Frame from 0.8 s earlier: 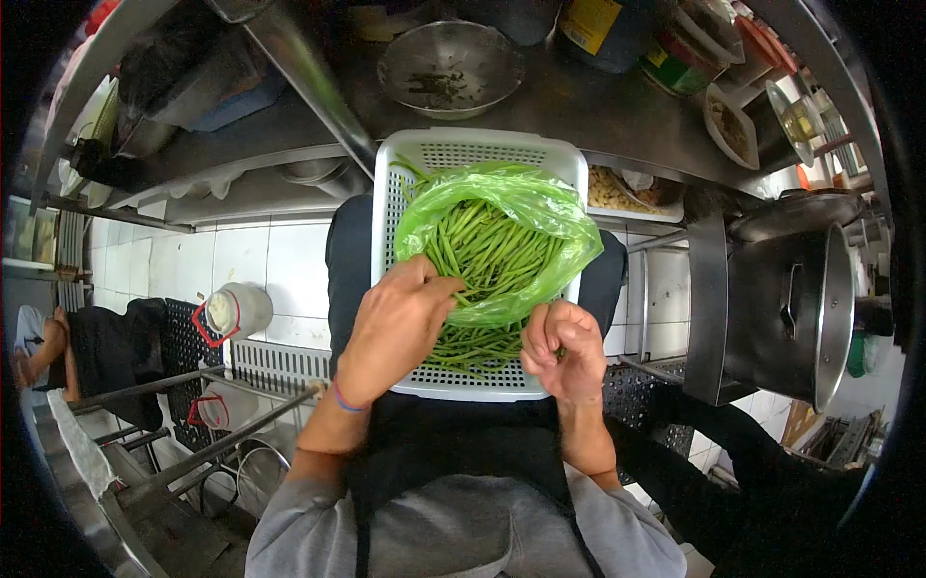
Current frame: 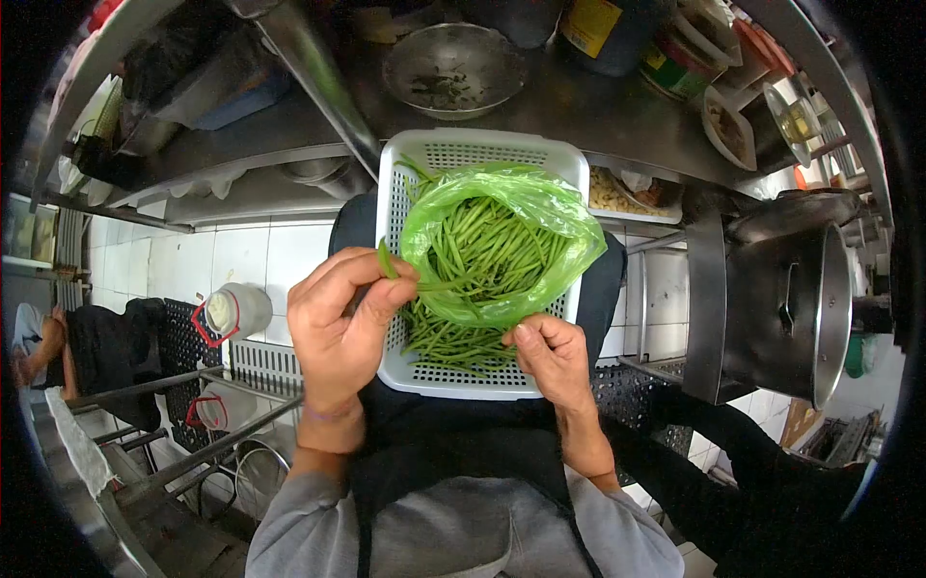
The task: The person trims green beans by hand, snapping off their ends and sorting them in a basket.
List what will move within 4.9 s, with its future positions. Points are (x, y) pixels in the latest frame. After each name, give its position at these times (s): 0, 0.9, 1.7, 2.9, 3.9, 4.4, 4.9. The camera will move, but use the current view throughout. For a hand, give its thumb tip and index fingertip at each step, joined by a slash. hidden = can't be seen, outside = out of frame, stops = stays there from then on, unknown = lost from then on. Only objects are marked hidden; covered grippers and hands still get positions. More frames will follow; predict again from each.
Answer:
green bean: (412, 283) (506, 352) (475, 349) (443, 292) hidden hidden hidden
left hand: (411, 280)/(403, 270) (482, 397)/(486, 375) (464, 356)/(449, 356) (473, 313)/(470, 308) (465, 335)/(472, 311) (474, 316)/(481, 300) (478, 345)/(482, 330)
right hand: (517, 331)/(502, 337) (523, 316)/(514, 317) (494, 353)/(489, 339) (515, 336)/(508, 315) (539, 328)/(529, 324) (523, 329)/(524, 314) (513, 336)/(510, 327)

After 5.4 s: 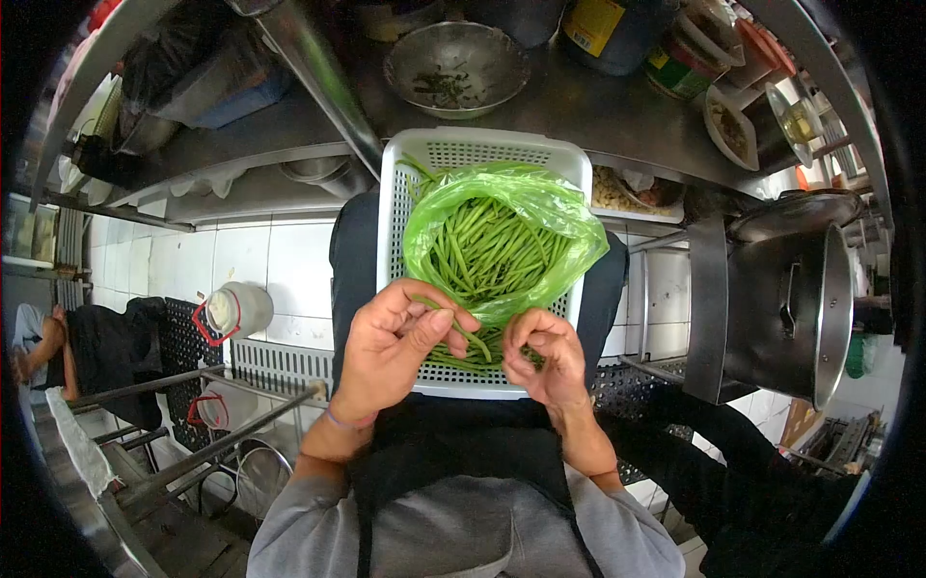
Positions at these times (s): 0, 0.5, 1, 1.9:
left hand: (447, 317)/(453, 308) (442, 316)/(448, 307) (515, 422)/(530, 402) (466, 281)/(468, 268)
right hand: (532, 337)/(518, 338) (490, 348)/(474, 353) (494, 336)/(485, 342) (559, 311)/(555, 336)

